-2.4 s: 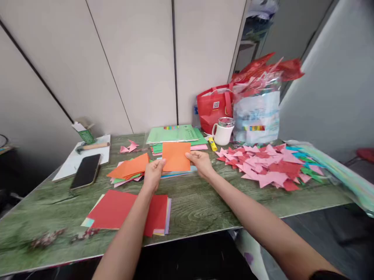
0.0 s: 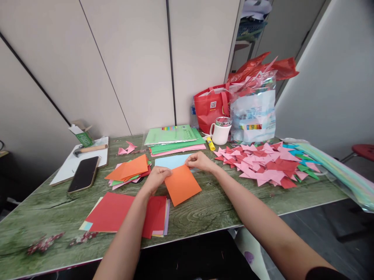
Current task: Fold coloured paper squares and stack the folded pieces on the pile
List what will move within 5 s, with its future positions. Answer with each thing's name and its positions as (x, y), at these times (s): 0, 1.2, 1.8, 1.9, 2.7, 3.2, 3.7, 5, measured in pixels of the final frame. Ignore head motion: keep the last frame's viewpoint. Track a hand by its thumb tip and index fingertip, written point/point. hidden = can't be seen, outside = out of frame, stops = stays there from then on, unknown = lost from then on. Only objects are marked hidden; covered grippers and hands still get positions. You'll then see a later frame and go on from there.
orange paper square: (182, 185) (135, 145) (126, 167) stops
light blue paper sheet: (172, 162) (172, 162) (172, 162) (172, 162) (175, 164) (160, 166) (167, 172) (172, 169)
left hand: (174, 173)/(171, 180) (133, 158)/(135, 163) (132, 162)/(137, 162) (136, 159)/(143, 160) (165, 163)/(170, 164) (158, 162)/(163, 161) (164, 159)/(171, 161) (166, 162)/(163, 157)
right hand: (187, 165)/(186, 166) (184, 158)/(183, 155) (178, 176)/(175, 166) (178, 175)/(176, 167) (182, 161)/(181, 161) (172, 178)/(170, 178) (172, 179)/(167, 179) (178, 164)/(179, 157)

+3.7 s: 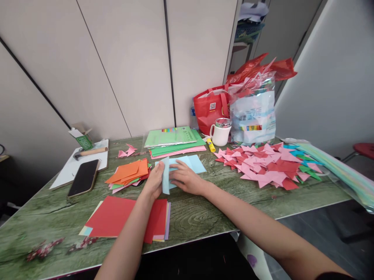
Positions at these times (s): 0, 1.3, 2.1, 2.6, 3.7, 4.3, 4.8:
left hand: (164, 161)/(171, 163) (167, 164)/(163, 160) (167, 166)/(164, 161) (168, 167)/(164, 162) (168, 166)/(163, 162) (168, 166)/(163, 162) (176, 173)/(171, 164)
right hand: (173, 182)/(168, 181) (178, 167)/(179, 159) (179, 165)/(179, 163) (179, 165)/(178, 162) (180, 165)/(179, 164) (179, 166)/(179, 165) (181, 163)/(181, 161)

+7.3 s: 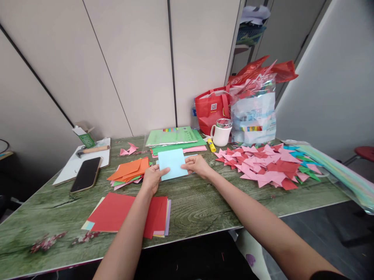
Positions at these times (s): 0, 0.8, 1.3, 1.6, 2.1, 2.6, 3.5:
light blue paper sheet: (173, 164) (176, 159) (172, 163) (171, 159) (174, 159) (185, 159) (174, 151)
left hand: (172, 170)/(169, 165) (172, 169)/(170, 167) (169, 163)/(169, 161) (164, 155)/(167, 156) (166, 150)/(170, 151) (185, 146)/(179, 156) (168, 137)/(168, 149)
right hand: (181, 169)/(183, 166) (184, 164)/(186, 162) (181, 166)/(184, 165) (180, 162)/(184, 163) (185, 161)/(183, 158) (178, 145)/(177, 146) (166, 134)/(168, 136)

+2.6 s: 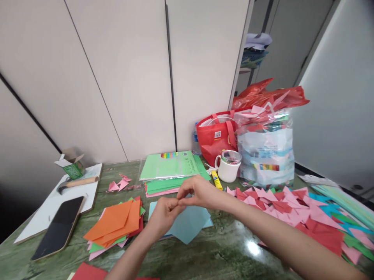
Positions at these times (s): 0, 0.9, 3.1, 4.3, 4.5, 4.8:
light blue paper sheet: (188, 222) (175, 207) (119, 219) stops
light blue paper sheet: (175, 216) (175, 216) (164, 228) (176, 212) (177, 210) (173, 212)
left hand: (189, 205)/(181, 219) (166, 190)/(167, 206) (157, 223)/(166, 216) unknown
right hand: (180, 203)/(178, 202) (164, 185)/(166, 185) (158, 263)/(155, 256) unknown

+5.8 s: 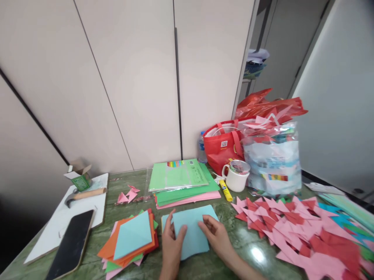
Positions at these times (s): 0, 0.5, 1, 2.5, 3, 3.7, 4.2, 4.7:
light blue paper sheet: (191, 235) (193, 230) (194, 234) (195, 244) stops
left hand: (186, 225)/(173, 210) (188, 224)/(176, 209) (189, 225)/(183, 215) (187, 231)/(182, 220) stops
right hand: (200, 223)/(201, 227) (200, 220)/(200, 222) (201, 221)/(200, 220) (201, 224)/(208, 234) stops

